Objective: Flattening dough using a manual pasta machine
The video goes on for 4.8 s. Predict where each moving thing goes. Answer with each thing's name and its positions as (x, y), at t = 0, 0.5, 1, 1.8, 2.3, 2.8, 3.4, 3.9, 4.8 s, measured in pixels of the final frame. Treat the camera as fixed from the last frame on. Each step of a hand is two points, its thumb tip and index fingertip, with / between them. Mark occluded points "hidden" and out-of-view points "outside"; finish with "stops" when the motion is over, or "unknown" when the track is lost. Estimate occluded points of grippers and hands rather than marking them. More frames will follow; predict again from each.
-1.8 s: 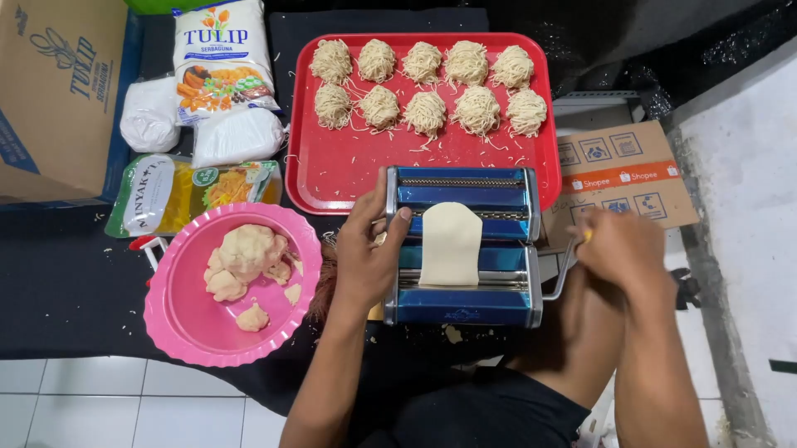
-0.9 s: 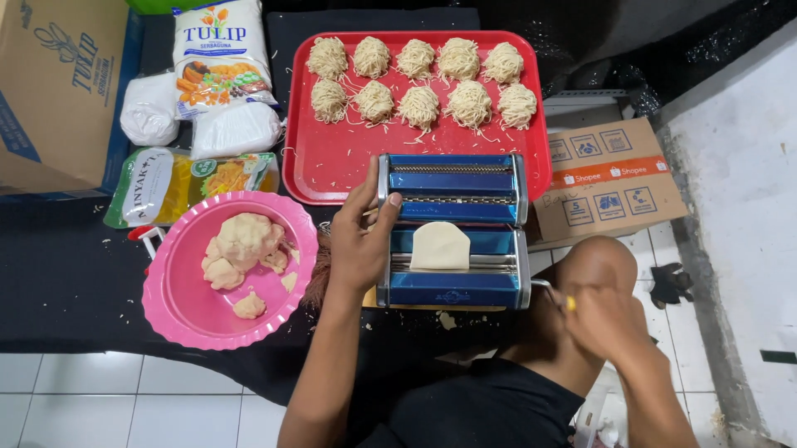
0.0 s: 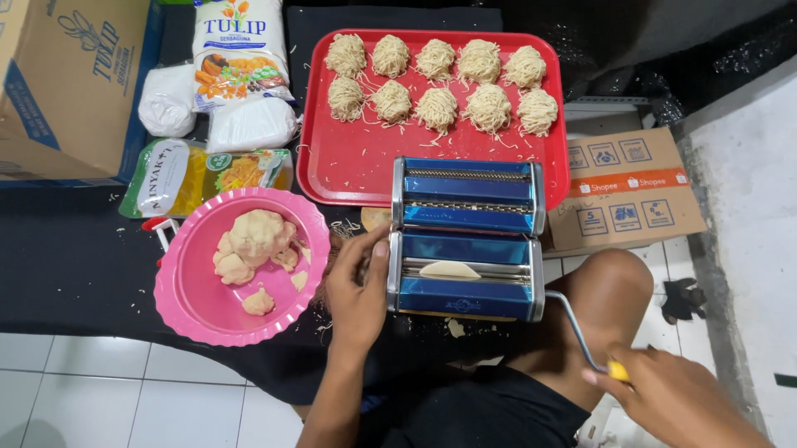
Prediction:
flattened dough sheet: (450, 270) (450, 270) hidden hidden hidden hidden (444, 331) (517, 364) (501, 141)
metal crank with yellow grip: (595, 363) (627, 240) (570, 321) (604, 359) (581, 353) (625, 366) stops
left hand: (385, 248)/(390, 228) (390, 259)/(385, 242) (384, 254)/(385, 239) (393, 267)/(383, 239) (390, 282)/(383, 238) (438, 338)/(441, 328) (435, 356)/(423, 330) (489, 367)/(489, 323) (481, 292)/(489, 304)
right hand: (590, 374)/(619, 388) (668, 252)/(665, 251) (563, 332)/(589, 338) (577, 360)/(603, 360) (558, 344)/(568, 349) (486, 321)/(480, 317) (466, 347)/(454, 335) (570, 349)/(560, 321) outside

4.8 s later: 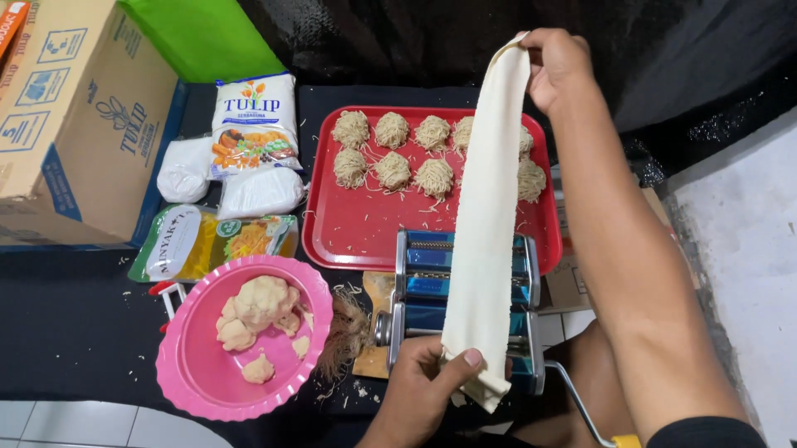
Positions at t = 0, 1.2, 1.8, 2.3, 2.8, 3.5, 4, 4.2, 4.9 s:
flattened dough sheet: (488, 218) (472, 291) (485, 283) (482, 281) (515, 276) (509, 291) (535, 293) (552, 287) (511, 262)
left hand: (475, 361)/(483, 373) (484, 380)/(497, 395) (466, 407)/(458, 372) (482, 398)/(465, 361) (464, 392)/(457, 383) (434, 409)/(428, 399) outside/(474, 390) (471, 445)/(464, 387) (492, 407)/(487, 347)
right hand: (530, 42)/(521, 36) (511, 351)/(498, 343) (536, 313)/(521, 297) (495, 350)/(523, 255) (521, 340)/(562, 257) (489, 378)/(545, 287) (519, 386)/(584, 292) (541, 375)/(606, 278) (513, 373)/(538, 271)

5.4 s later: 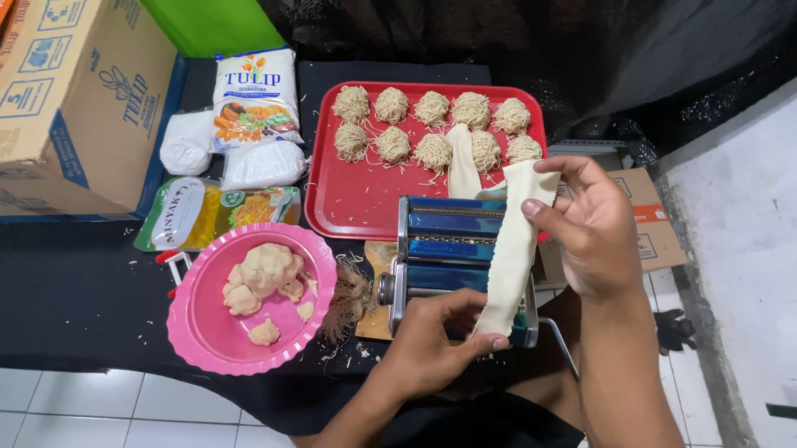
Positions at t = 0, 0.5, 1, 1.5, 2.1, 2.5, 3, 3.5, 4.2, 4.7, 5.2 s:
flattened dough sheet: (521, 221) (511, 194) (502, 203) (472, 211) (466, 220) (469, 221) (469, 221) (468, 211) stops
metal crank with yellow grip: (569, 358) (569, 358) (569, 358) (569, 358) (569, 358) (585, 375) (644, 355) (575, 276) (591, 250) (632, 370) (587, 377)
left hand: (499, 345)/(497, 313) (474, 306)/(475, 283) (457, 298)/(454, 292) (444, 296)/(438, 296) (444, 305)/(432, 289) (440, 262)/(428, 266) (391, 191)/(407, 216) (411, 142)/(458, 147) (433, 135)/(442, 146) (428, 146)/(429, 149) (431, 138)/(441, 141)
right hand: (532, 209)/(542, 168) (520, 194)/(536, 144) (508, 206)/(518, 158) (488, 175)/(488, 149) (507, 196)/(518, 189) (601, 373)/(594, 362) (662, 385)/(648, 365) (563, 287)/(558, 278) (604, 272)/(591, 247) (654, 400)/(641, 379) (590, 396)/(590, 401)

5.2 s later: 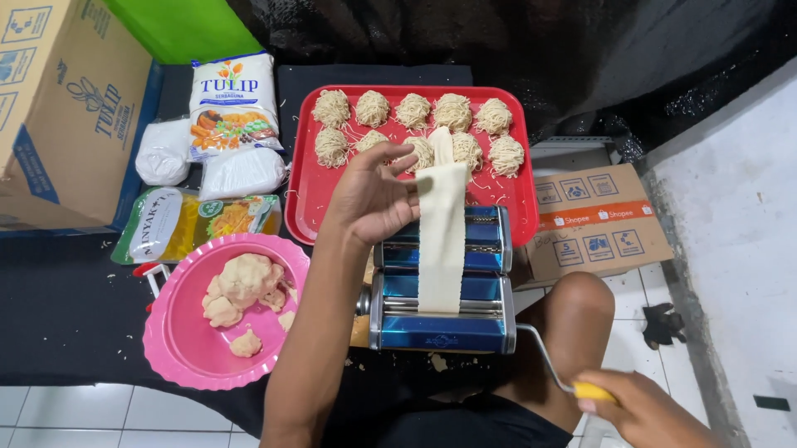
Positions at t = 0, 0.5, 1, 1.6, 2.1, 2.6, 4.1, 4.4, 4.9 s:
flattened dough sheet: (442, 224) (438, 232) (448, 232) (438, 232) (434, 230) (436, 224) (430, 237) (434, 252) (423, 275)
metal crank with yellow grip: (569, 386) (552, 269) (604, 285) (622, 338) (594, 404) (547, 327) (600, 405) (567, 260) (622, 345)
left hand: (402, 149)/(418, 148) (430, 145)/(439, 154) (434, 162)/(448, 131) (410, 152)/(433, 127) (435, 167)/(442, 140) (429, 166)/(428, 126) (443, 181)/(427, 135) (437, 173)/(426, 134) (394, 248)/(387, 213)
right hand: (581, 401)/(582, 404) (565, 279)/(555, 260) (622, 297)/(620, 273) (663, 364)/(641, 329) (616, 415)/(607, 409) (554, 337)/(547, 325) (630, 429)/(611, 408) (587, 267)/(577, 244) (656, 365)/(641, 334)

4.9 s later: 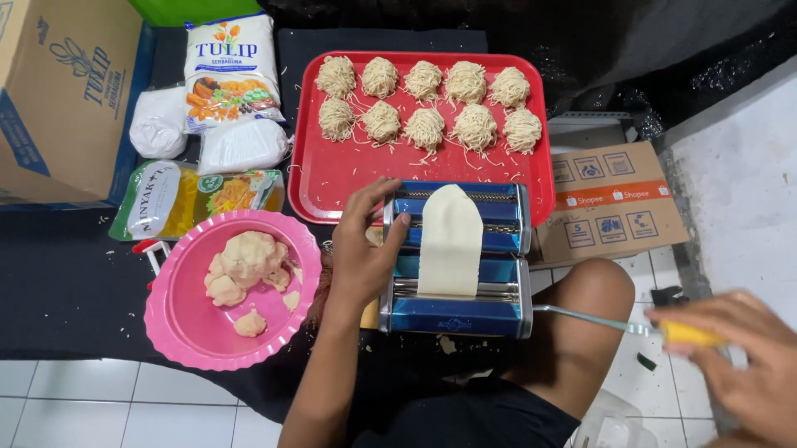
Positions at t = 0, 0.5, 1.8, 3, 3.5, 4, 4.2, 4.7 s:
flattened dough sheet: (450, 243) (450, 243) hidden (467, 221) (486, 311) (493, 350) (486, 373) (496, 229)
metal crank with yellow grip: (638, 329) (595, 391) (578, 354) (650, 276) stops
left hand: (406, 221)/(400, 183) (400, 222)/(392, 192) (449, 325)/(453, 321) (470, 67)/(473, 47) (446, 261)/(440, 283) (430, 315)/(462, 367) (436, 307)/(462, 316) (488, 140)/(506, 126)
right hand: (670, 350)/(657, 318) (614, 407)/(601, 391) (585, 365)/(576, 367) (471, 345)/(462, 315) (507, 402)/(498, 333) outside/(504, 384) outside/(504, 399) (493, 343)/(486, 335)

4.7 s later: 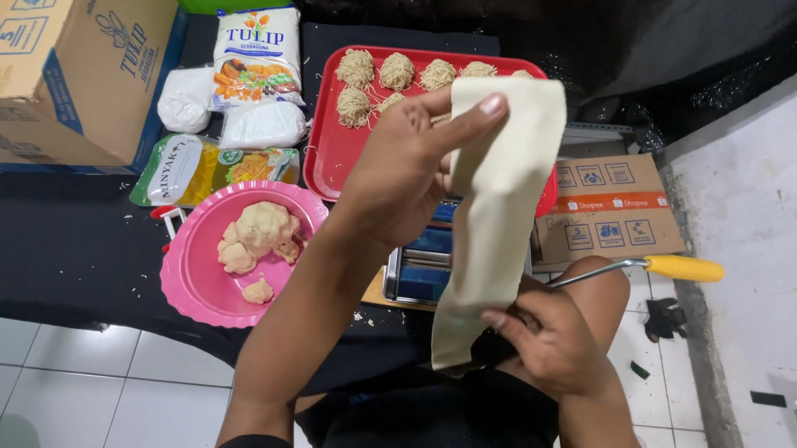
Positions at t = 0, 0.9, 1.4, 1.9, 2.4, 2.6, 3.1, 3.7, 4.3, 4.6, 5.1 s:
flattened dough sheet: (498, 205) (471, 205) (481, 236) (467, 252) (469, 245) (470, 248) (468, 257) (464, 252) (471, 247) stops
metal crank with yellow grip: (638, 263) (638, 263) (638, 263) (638, 263) (638, 263) (638, 263) (657, 277) (630, 284) (580, 243) (587, 226) (581, 219)
left hand: (496, 113)/(512, 109) (493, 138)/(499, 128) (512, 201)/(515, 191) (470, 207)/(472, 201) (454, 182)/(466, 181) (456, 192)/(462, 185) (469, 190)/(465, 170) (477, 192)/(484, 179) (467, 188)/(478, 184) (453, 179)/(465, 172) (459, 174)/(466, 170)
right hand: (489, 323)/(483, 316) (481, 324)/(484, 293) (536, 235)/(533, 188) (491, 219)/(489, 200) (497, 183)/(484, 167) (496, 189)/(485, 188) (546, 300)/(550, 263) (552, 306)/(540, 292) (560, 219)/(541, 238) (558, 205)/(542, 229) (542, 199)/(535, 224)

